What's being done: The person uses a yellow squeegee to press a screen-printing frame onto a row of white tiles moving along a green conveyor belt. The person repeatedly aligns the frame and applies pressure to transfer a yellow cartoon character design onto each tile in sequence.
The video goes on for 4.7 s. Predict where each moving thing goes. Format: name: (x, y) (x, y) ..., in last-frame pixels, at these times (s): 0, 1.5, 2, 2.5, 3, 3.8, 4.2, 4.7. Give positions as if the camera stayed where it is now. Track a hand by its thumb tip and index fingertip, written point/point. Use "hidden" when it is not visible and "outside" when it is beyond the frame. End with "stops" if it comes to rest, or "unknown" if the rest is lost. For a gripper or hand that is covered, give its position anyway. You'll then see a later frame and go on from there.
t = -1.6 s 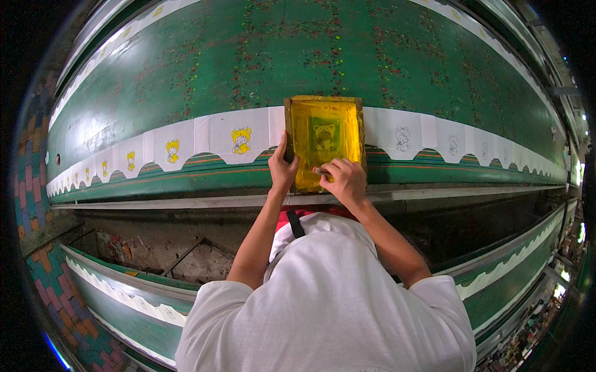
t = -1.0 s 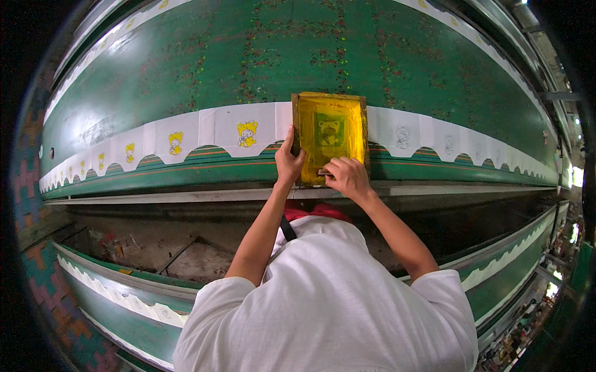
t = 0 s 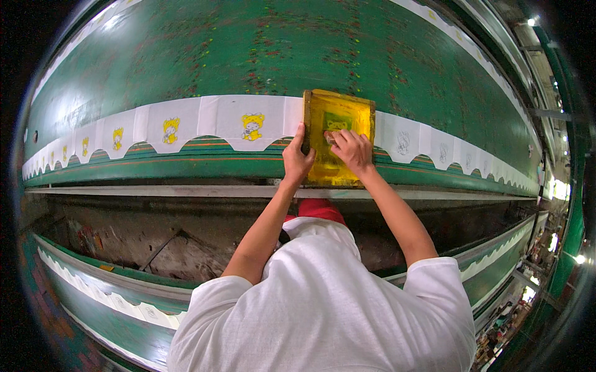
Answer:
wooden screen-printing frame with yellow mesh: (337, 138) (338, 139) (340, 138) (372, 137) (396, 143) stops
small ink-stained wooden squeegee: (338, 137) (340, 166) (342, 170) (372, 171) (398, 171) (400, 178) stops
left hand: (312, 148)/(301, 121) (313, 144)/(302, 118) (313, 146)/(303, 119) (346, 142)/(339, 115) (371, 142)/(370, 120) (373, 153)/(367, 131) stops
right hand: (335, 144)/(335, 135) (331, 175)/(336, 165) (335, 174)/(337, 166) (366, 175)/(369, 168) (394, 173)/(396, 168) (393, 183)/(397, 177) stops

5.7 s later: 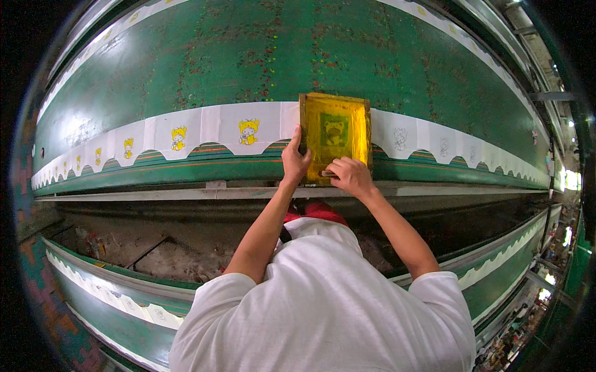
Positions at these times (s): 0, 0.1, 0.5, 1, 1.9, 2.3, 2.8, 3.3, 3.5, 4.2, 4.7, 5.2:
wooden screen-printing frame with yellow mesh: (335, 139) (336, 138) (336, 139) (336, 138) (335, 139) (334, 138) (339, 138) (382, 137) (387, 139) (386, 143) (389, 144) (391, 144)
small ink-stained wooden squeegee: (335, 174) (335, 172) (336, 134) (345, 112) (340, 164) (340, 165) (342, 163) (382, 162) (395, 164) (398, 168) (401, 166) (406, 165)
left hand: (307, 147)/(297, 122) (308, 146)/(298, 122) (310, 149)/(299, 124) (311, 148)/(300, 124) (311, 147)/(299, 123) (310, 146)/(298, 121) (314, 143)/(303, 118) (354, 141)/(347, 116) (363, 145)/(356, 122) (363, 150)/(355, 129) (365, 151)/(359, 129) (367, 151)/(362, 129)
right hand: (331, 179)/(332, 170) (331, 177)/(332, 169) (333, 141)/(333, 134) (342, 117)/(342, 112) (333, 168)/(337, 160) (332, 170)/(336, 161) (339, 168)/(341, 158) (380, 168)/(383, 156) (393, 170)/(397, 159) (398, 174)/(402, 163) (401, 172)/(405, 161) (405, 170)/(409, 161)

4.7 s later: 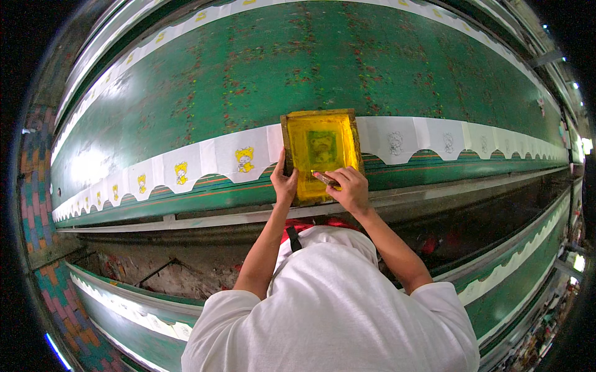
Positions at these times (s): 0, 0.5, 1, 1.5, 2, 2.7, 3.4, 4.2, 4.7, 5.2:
small ink-stained wooden squeegee: (326, 179) (332, 177) (330, 175) (358, 154) (362, 154) (327, 157) (330, 174) (323, 130) (331, 180) (335, 128)
right hand: (329, 187)/(329, 173) (333, 183)/(334, 172) (334, 179)/(334, 170) (351, 155)/(361, 153) (356, 156)/(367, 155) (318, 161)/(323, 155) (324, 178)/(321, 172) (316, 133)/(315, 130) (322, 183)/(322, 178) (326, 132)/(330, 127)

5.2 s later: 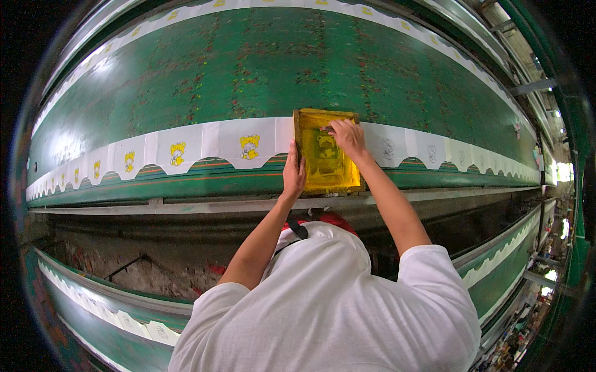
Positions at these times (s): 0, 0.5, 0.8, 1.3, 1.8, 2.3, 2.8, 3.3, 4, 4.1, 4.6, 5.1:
wooden screen-printing frame with yellow mesh: (328, 151) (327, 152) (326, 153) (326, 153) (326, 149) (375, 148) (422, 215) (422, 212) (382, 128) (383, 121) (382, 132) (381, 150)
small ink-stained wooden squeegee: (338, 128) (335, 176) (332, 181) (333, 181) (332, 182) (367, 183) (396, 233) (396, 232) (385, 161) (388, 154) (388, 164) (385, 179)
left hand: (303, 157)/(292, 138) (304, 158)/(293, 139) (303, 158)/(292, 138) (301, 157)/(288, 138) (301, 159)/(291, 139) (349, 145)/(351, 124) (408, 193)/(419, 178) (405, 190)/(417, 176) (358, 126)/(351, 107) (359, 121)/(350, 103) (361, 138)/(353, 124) (360, 157)/(352, 142)
right hand: (329, 131)/(333, 127) (326, 179)/(328, 173) (323, 191)/(327, 176) (356, 157)/(363, 153) (353, 161)/(360, 156) (393, 173)/(402, 172) (420, 244)/(428, 251) (422, 242)/(428, 246) (405, 146)/(411, 144) (405, 135)/(412, 132) (401, 147)/(406, 141) (399, 164)/(405, 158)

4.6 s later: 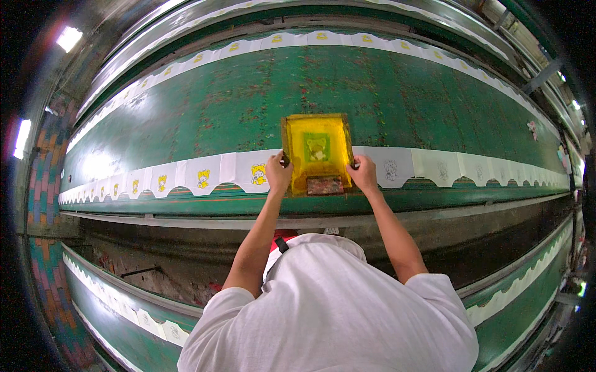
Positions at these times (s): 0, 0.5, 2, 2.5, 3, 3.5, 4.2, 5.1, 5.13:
wooden screen-printing frame with yellow mesh: (318, 154) (325, 173) (325, 176) stops
small ink-stained wooden squeegee: (324, 186) (329, 203) (330, 207) (330, 206) (330, 203) (333, 204) (331, 164) stops
left hand: (291, 163)/(284, 150) (300, 182)/(291, 168) (300, 187)/(291, 173) (302, 186)/(292, 172) (303, 186)/(294, 170) (306, 186)/(297, 171) stops
right hand: (345, 167)/(353, 159) (351, 186)/(359, 178) (350, 190)/(360, 181) (351, 188)/(363, 177) (332, 209)/(326, 197) (328, 208)/(324, 201) (327, 166)/(325, 162) (327, 165)/(327, 160) (327, 170)/(327, 164)

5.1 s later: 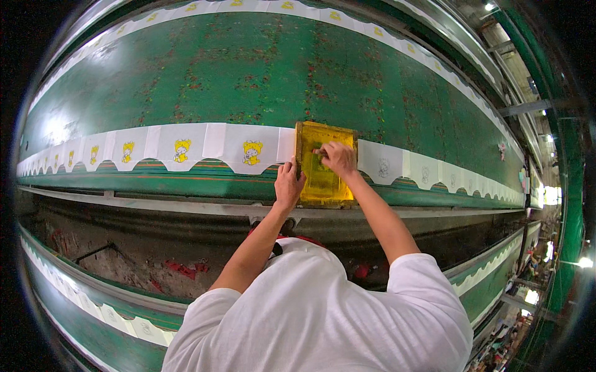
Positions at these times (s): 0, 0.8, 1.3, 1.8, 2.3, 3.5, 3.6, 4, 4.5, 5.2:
wooden screen-printing frame with yellow mesh: (327, 165) (326, 165) (324, 164) (328, 162) (372, 162) (375, 164) (375, 165) (377, 164) (376, 166) (368, 166)
small ink-stained wooden squeegee: (328, 153) (327, 195) (329, 194) (328, 193) (364, 195) (366, 196) (366, 195) (367, 195) (367, 196) (361, 197)
left hand: (303, 174)/(294, 156) (303, 172)/(294, 154) (304, 173)/(296, 155) (306, 170)/(297, 153) (351, 169)/(345, 153) (353, 172)/(349, 155) (353, 173)/(349, 155) (356, 173)/(350, 155) (354, 172)/(344, 159) (345, 177)/(337, 162)
right hand: (325, 157)/(326, 152) (319, 206)/(322, 191) (353, 177)/(360, 173) (355, 177)/(363, 172) (388, 182)/(395, 176) (392, 183)/(399, 177) (392, 183)/(399, 177) (392, 183)/(399, 177) (395, 181)/(401, 177) (390, 180)/(396, 175)

